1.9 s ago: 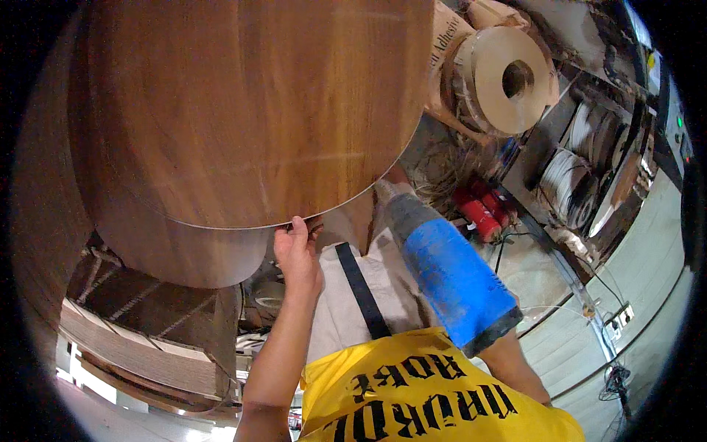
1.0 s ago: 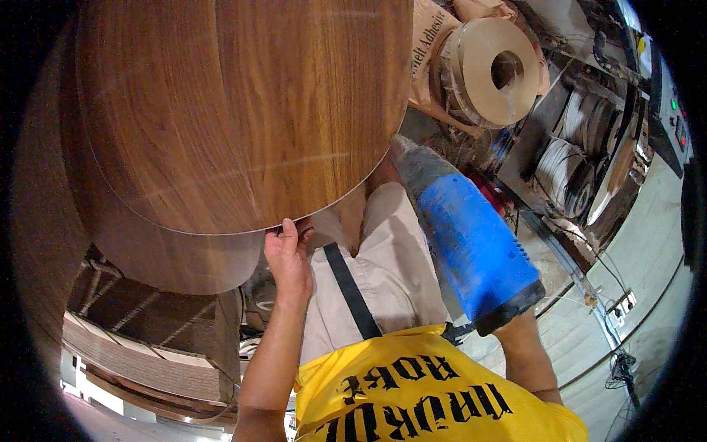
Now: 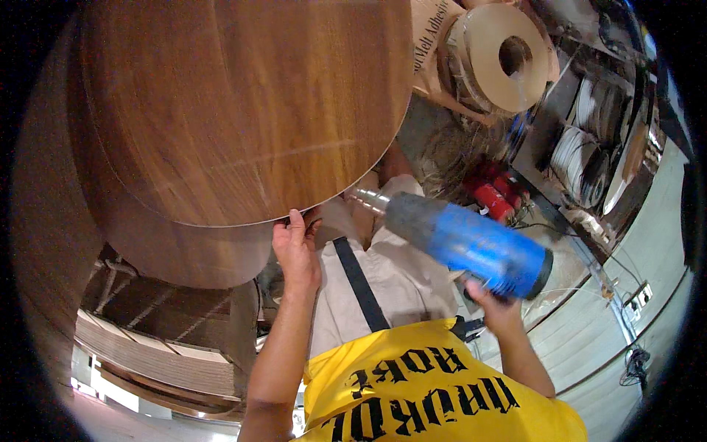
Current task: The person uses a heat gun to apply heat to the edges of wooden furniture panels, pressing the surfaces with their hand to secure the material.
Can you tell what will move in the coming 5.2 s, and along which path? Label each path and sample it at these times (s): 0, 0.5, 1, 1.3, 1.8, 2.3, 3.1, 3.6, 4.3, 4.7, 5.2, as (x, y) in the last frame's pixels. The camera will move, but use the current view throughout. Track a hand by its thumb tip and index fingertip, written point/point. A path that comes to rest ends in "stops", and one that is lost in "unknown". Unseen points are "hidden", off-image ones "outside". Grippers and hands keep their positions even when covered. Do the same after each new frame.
blue heat gun: (455, 236) (460, 195) (438, 207) (427, 216) (417, 224) (416, 227) (437, 208) (450, 196) (429, 214) (445, 200) (405, 163)
left hand: (292, 211)/(294, 206) (268, 211)/(276, 206) (256, 215)/(270, 205) (260, 213)/(273, 205) (265, 212)/(277, 206) (268, 212)/(279, 205) (267, 213)/(278, 205) (267, 214)/(276, 205) (268, 213)/(278, 205) (276, 213)/(290, 215) (225, 82)/(189, 56)
right hand: (468, 286)/(478, 263) (469, 216)/(458, 230) (449, 227)/(439, 242) (439, 234)/(431, 249) (431, 241)/(424, 259) (429, 243)/(422, 259) (449, 226)/(439, 242) (461, 216)/(450, 232) (442, 233)/(433, 248) (438, 233)/(435, 236) (394, 195)/(400, 182)

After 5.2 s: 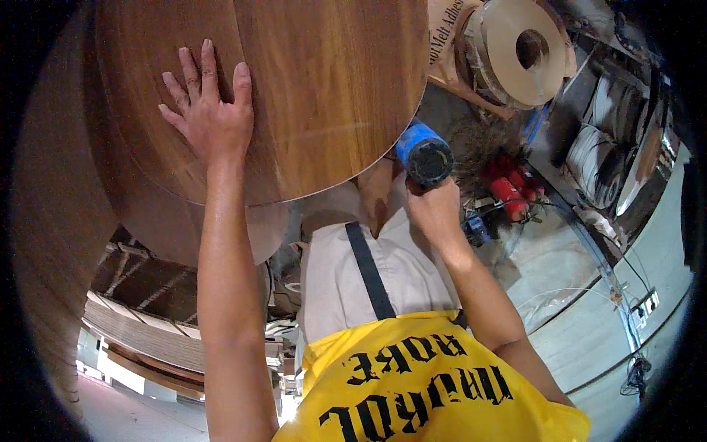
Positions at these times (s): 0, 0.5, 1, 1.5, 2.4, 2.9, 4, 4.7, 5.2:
blue heat gun: (422, 151) (445, 123) (409, 174) (387, 193) (402, 181) (421, 159) (428, 152) (378, 205) (443, 157)
right hand: (410, 182)/(416, 170) (437, 159)/(453, 132) (402, 203)/(420, 174) (387, 221)/(404, 193) (403, 213)/(420, 181) (426, 189)/(436, 160) (430, 185)/(440, 153) (381, 228)/(393, 202) (444, 193)/(439, 170)

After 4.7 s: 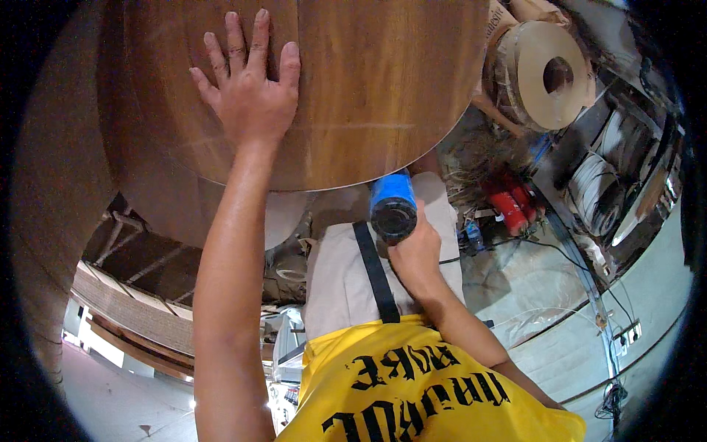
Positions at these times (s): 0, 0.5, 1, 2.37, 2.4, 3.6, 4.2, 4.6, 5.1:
blue heat gun: (392, 204) (461, 166) (460, 173) (458, 170) (456, 173) (447, 180) (404, 204) (389, 209) (377, 214)
left hand: (293, 48)/(268, 14) (311, 62)/(287, 30) (348, 97)/(328, 59) (342, 97)/(325, 62) (341, 96)/(324, 61) (291, 155)/(303, 110) (300, 153)/(283, 93) stops
right hand: (392, 228)/(407, 204) (457, 201)/(455, 178) (454, 202)/(452, 188) (451, 200)/(450, 186) (448, 203)/(448, 189) (443, 215)/(449, 184) (391, 229)/(389, 219) (375, 239)/(381, 219) (372, 244)/(391, 214)

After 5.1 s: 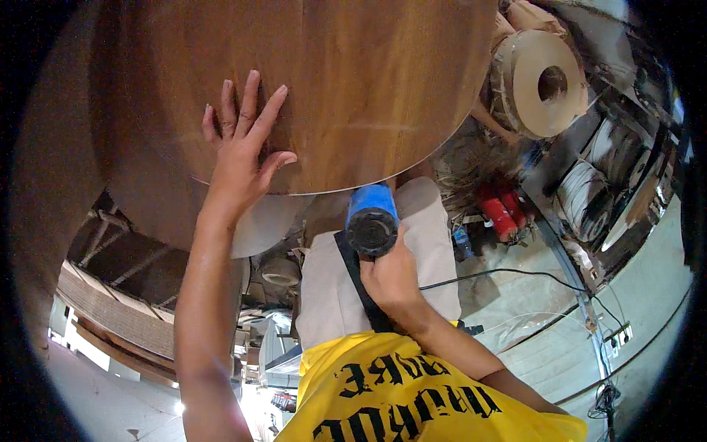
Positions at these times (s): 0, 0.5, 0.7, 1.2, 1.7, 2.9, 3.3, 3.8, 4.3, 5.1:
blue heat gun: (372, 219) (426, 188) (446, 169) (470, 133) (463, 137) (430, 156) (434, 131) (429, 134) (514, 137) (505, 151)
left hand: (296, 152)/(283, 90) (293, 156)/(274, 92) (288, 157)/(266, 92) (286, 160)/(261, 93) (286, 159)/(256, 94) (257, 159)/(250, 88) (245, 163)/(238, 84) (239, 166)/(230, 81) (236, 169)/(225, 87) (234, 173)/(215, 92)
right hand: (366, 250)/(387, 219) (419, 223)/(440, 192) (442, 203)/(462, 169) (467, 171)/(488, 134) (464, 184)/(486, 143) (440, 206)/(458, 162) (446, 174)/(462, 143) (440, 181)/(453, 148) (516, 167)/(519, 163) (510, 172)/(514, 167)

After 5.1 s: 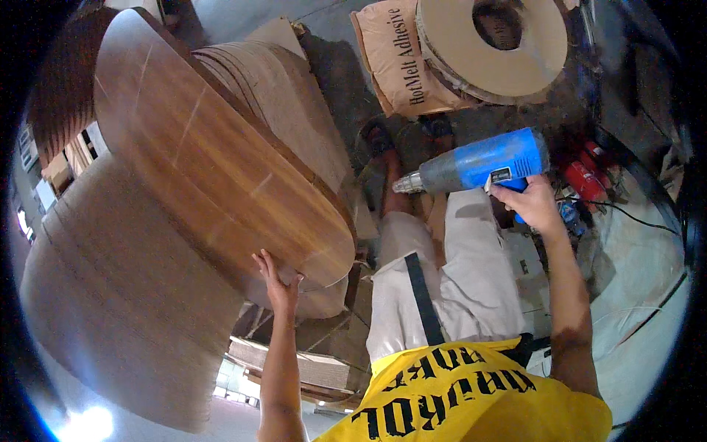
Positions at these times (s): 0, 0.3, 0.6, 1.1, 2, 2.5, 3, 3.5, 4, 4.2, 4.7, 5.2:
blue heat gun: (477, 166) (468, 160) (449, 148) (449, 144) (448, 146) (440, 141) (443, 144) (439, 147) (443, 151) (448, 159) stops
left hand: (300, 275)/(262, 248) (289, 245)/(256, 234) (292, 218)/(262, 203) (300, 220)/(269, 203) (302, 219)/(269, 203) unknown
right hand: (493, 186)/(502, 173) (488, 184)/(494, 171) (472, 173)/(477, 160) (474, 171)/(478, 156) (471, 172)/(476, 160) (463, 164)/(466, 155) (467, 168)/(470, 160) (466, 170)/(468, 164) (472, 176)/(471, 162) (477, 185)/(476, 171) (480, 187)/(479, 172) (469, 185)/(473, 174)

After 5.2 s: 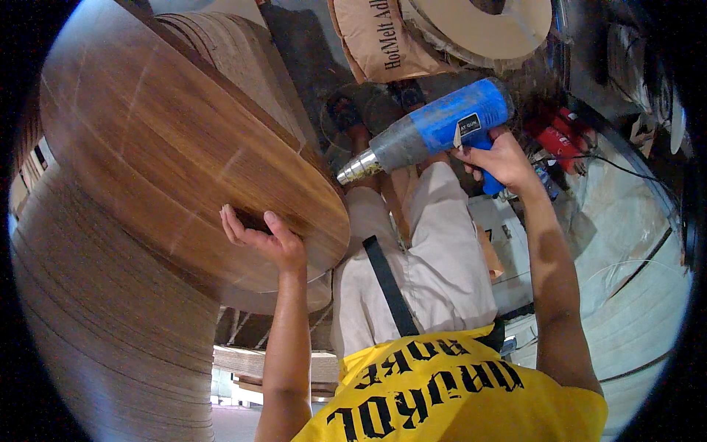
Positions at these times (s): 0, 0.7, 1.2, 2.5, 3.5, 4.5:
blue heat gun: (435, 127) (437, 125) (470, 179) (387, 173) (369, 147) (358, 143)
left hand: (268, 213)/(227, 208) (132, 120)/(118, 121) (127, 111)/(119, 112) (138, 101)/(119, 102) unknown
right hand: (458, 153)/(460, 141) (462, 150)/(465, 138) (491, 196)/(492, 165) (423, 204)/(408, 158) (416, 171)/(379, 129) (403, 148)/(365, 114)

